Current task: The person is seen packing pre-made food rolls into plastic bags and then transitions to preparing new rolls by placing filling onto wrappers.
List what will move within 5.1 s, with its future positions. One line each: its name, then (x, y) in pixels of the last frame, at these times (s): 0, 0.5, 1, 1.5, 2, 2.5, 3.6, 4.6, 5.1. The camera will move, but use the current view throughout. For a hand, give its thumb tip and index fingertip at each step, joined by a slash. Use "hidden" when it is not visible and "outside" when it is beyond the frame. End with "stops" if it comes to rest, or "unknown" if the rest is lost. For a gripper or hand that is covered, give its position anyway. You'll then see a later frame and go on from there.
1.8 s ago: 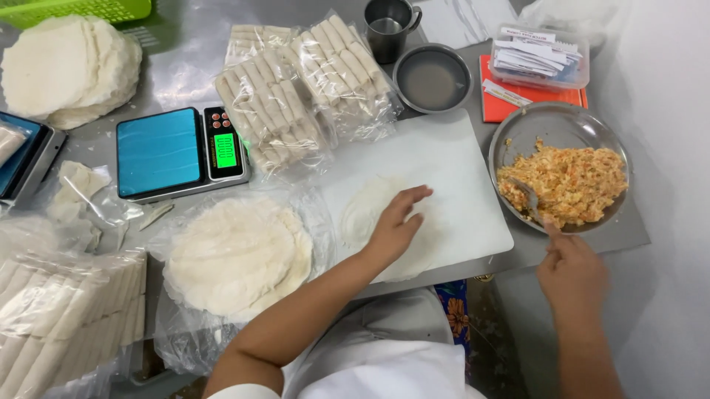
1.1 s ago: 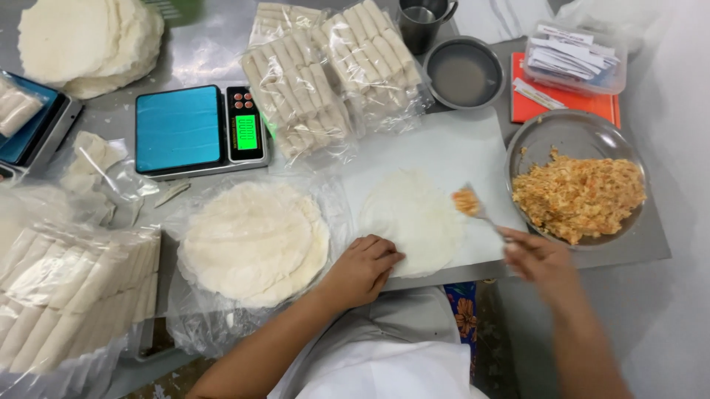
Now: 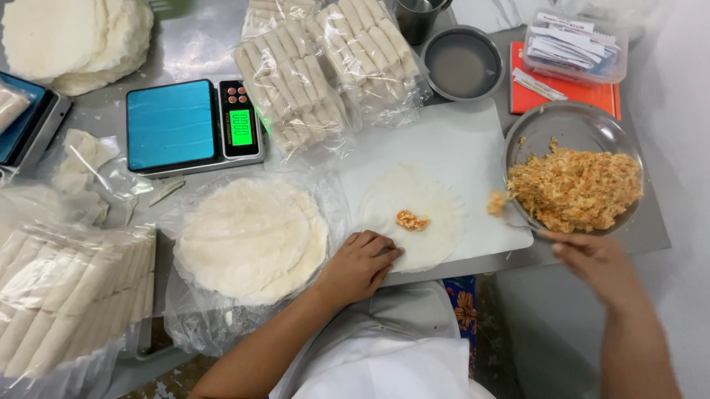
metal spoon: (527, 225) (454, 238) (487, 232) (552, 228) (556, 243) stops
spring roll wrapper / single spring roll: (412, 217) (412, 217) (411, 218) (421, 201) (418, 209) (416, 213) (422, 213) (410, 207) (409, 209)
left hand: (390, 264)/(401, 252) (393, 260)/(401, 255) (391, 256)/(399, 254) (414, 216)/(433, 200) (410, 234)/(424, 219) (413, 238)/(425, 227) (397, 225)/(411, 212) (410, 250)/(420, 218) (413, 252)/(422, 215)
right hand: (554, 246)/(546, 233) (483, 251)/(464, 240) (509, 259)/(499, 239) (559, 248)/(557, 228) (503, 217)/(508, 215) (508, 231)/(532, 225) (449, 212)/(466, 218) (444, 123)/(452, 108) (412, 196)/(407, 162)

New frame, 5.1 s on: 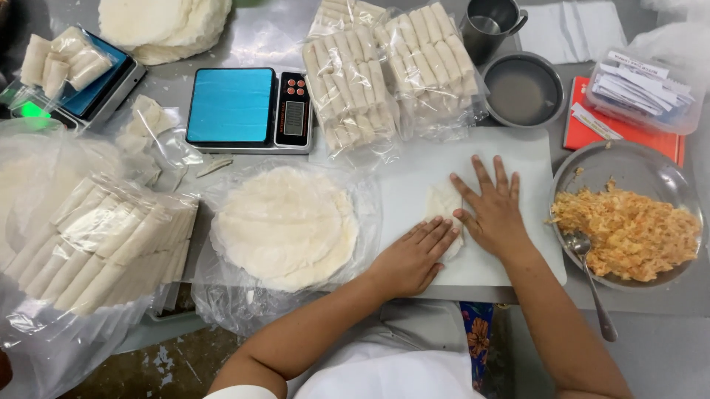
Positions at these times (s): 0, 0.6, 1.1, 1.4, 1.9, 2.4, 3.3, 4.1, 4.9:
spring roll wrapper / single spring roll: (445, 222) (444, 219) (447, 215) (446, 205) (449, 204) (444, 213) (494, 176) stops
bunch of round wrappers: hidden hidden hidden hidden hidden hidden (404, 259) (401, 221) (407, 223)
left hand: (442, 265)/(458, 231) (442, 267)/(444, 225) (432, 228)/(437, 210) (433, 207)/(435, 202) (429, 212)/(436, 198) (417, 228)/(416, 206) (348, 241)/(363, 219) (370, 261)/(357, 229) (367, 260)/(370, 233)
right hand: (450, 210)/(450, 176) (471, 253)/(465, 206) (450, 232)/(455, 208) (455, 207)/(450, 202) (451, 209)/(452, 202) (442, 224)/(441, 204) (417, 231)/(422, 199) (370, 255)/(373, 259) (372, 248)/(386, 236)

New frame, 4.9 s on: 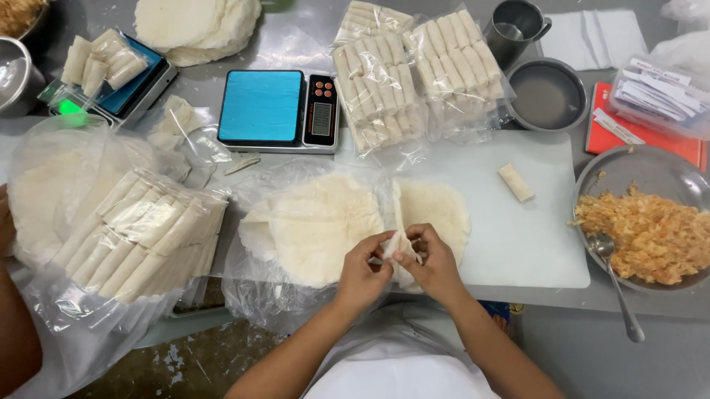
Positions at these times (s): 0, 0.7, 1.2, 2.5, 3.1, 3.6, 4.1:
bunch of round wrappers: (429, 226) (431, 255) (423, 272) (419, 266) (451, 257) (502, 246) (442, 233)
thin bunch of round wrappers: hidden hidden hidden hidden (393, 251) (323, 213) (323, 206)
left hand: (390, 261)/(393, 236) (382, 269)/(394, 246) (401, 257)/(403, 232) (387, 244)/(391, 232) (365, 236)/(376, 227) (356, 216)/(347, 198) (418, 277)/(406, 245)
right hand: (395, 250)/(408, 239) (438, 245)/(442, 240) (407, 265)/(419, 257) (431, 243)/(440, 235) (485, 233)/(489, 243) (522, 224)/(524, 206) (420, 286)/(426, 278)

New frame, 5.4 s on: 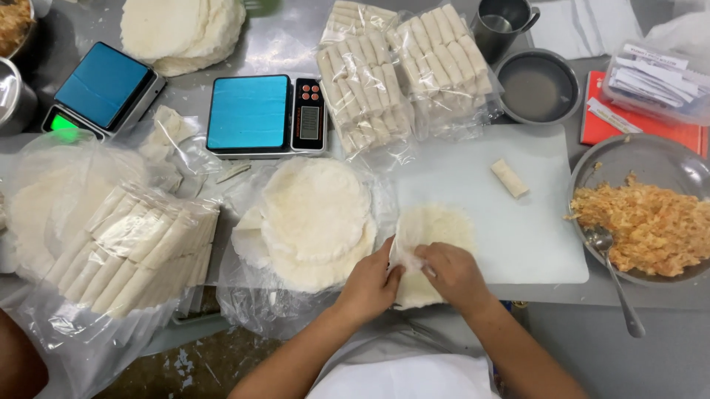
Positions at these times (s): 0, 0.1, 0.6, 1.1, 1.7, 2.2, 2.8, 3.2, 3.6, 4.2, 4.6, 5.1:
bunch of round wrappers: (432, 253) (427, 251) (414, 247) (374, 229) (375, 228) (382, 227) (377, 231) (377, 230) (376, 235) (385, 278) (401, 273) (409, 272)
single translucent wrapper: hidden hidden (468, 225) (583, 237) (442, 221) stops
left hand: (397, 269)/(397, 239) (393, 279)/(394, 244) (380, 245)/(397, 251) (333, 224)/(330, 228) (346, 275)/(340, 256) (355, 273)/(354, 259) (342, 268)/(337, 251) (344, 271)/(342, 259) (351, 279)/(356, 251) (354, 259)/(365, 251) (371, 257)/(372, 258) (383, 271)/(383, 263)
right hand: (416, 256)/(419, 255) (443, 235)/(450, 234) (464, 218)/(473, 213) (610, 226)/(632, 236) (381, 263)/(383, 252) (347, 282)/(358, 265) (361, 271)/(364, 269) (372, 275)/(378, 269) (374, 265)/(364, 254) (377, 251)/(385, 248) (414, 236)/(422, 235) (415, 242)/(432, 241)

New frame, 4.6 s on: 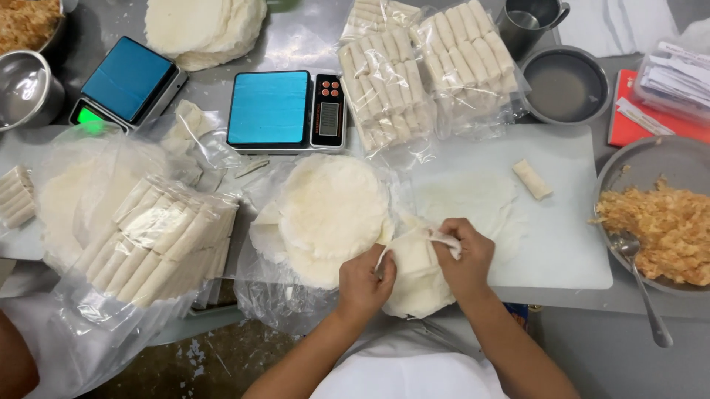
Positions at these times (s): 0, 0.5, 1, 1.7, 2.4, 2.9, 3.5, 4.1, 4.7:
bunch of round wrappers: (418, 272) (427, 272) (421, 269) (426, 269) (376, 231) (376, 229) (379, 226) (390, 241) (398, 243)
single translucent wrapper: hidden hidden (481, 256) (477, 257) (597, 275) (469, 231) (475, 231) stops
left hand: (388, 255)/(388, 256) (400, 270)/(400, 262) (378, 244)/(383, 243) (385, 253)/(393, 251) (338, 218)/(338, 210) (361, 283)/(347, 258) (367, 277)/(358, 269) (361, 280)/(359, 256) (364, 271)/(369, 248)
right hand: (432, 236)/(440, 234) (433, 242)/(451, 241) (501, 235)/(512, 254) (511, 251)/(506, 270) (604, 273)/(611, 266) (460, 224)/(473, 210) (384, 265)/(387, 264) (387, 256)/(388, 258) (392, 249)/(395, 247)

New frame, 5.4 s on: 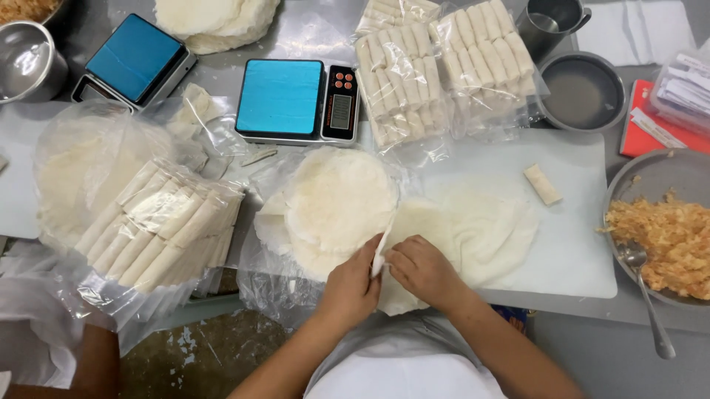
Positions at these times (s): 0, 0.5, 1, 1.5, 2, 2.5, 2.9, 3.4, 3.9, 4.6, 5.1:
bunch of round wrappers: (413, 257) (405, 272) (404, 278) (409, 280) (402, 282) (415, 261) (425, 242) (427, 248) (431, 246) (370, 225) (373, 222)
single translucent wrapper: hidden hidden hidden hidden hidden hidden hidden hidden (464, 227) (586, 272) (489, 231)
left hand: (374, 274)/(379, 236) (376, 264)/(383, 252) (385, 247)/(400, 251) (390, 255)/(404, 241) (367, 252)/(385, 260) (386, 236)/(402, 246) (384, 225)/(398, 248) (386, 227)/(399, 244) (383, 217)/(395, 227) (325, 185)/(329, 208) (320, 242)/(335, 228)
right hand: (387, 259)/(389, 260) (409, 249)/(418, 251) (403, 249)/(407, 252) (410, 246)/(406, 247) (421, 244)/(422, 246) (441, 218)/(449, 209) (463, 203)/(467, 209) (454, 200)/(462, 214) (467, 208)/(479, 218) (642, 248)/(648, 263) (552, 210)/(583, 196)

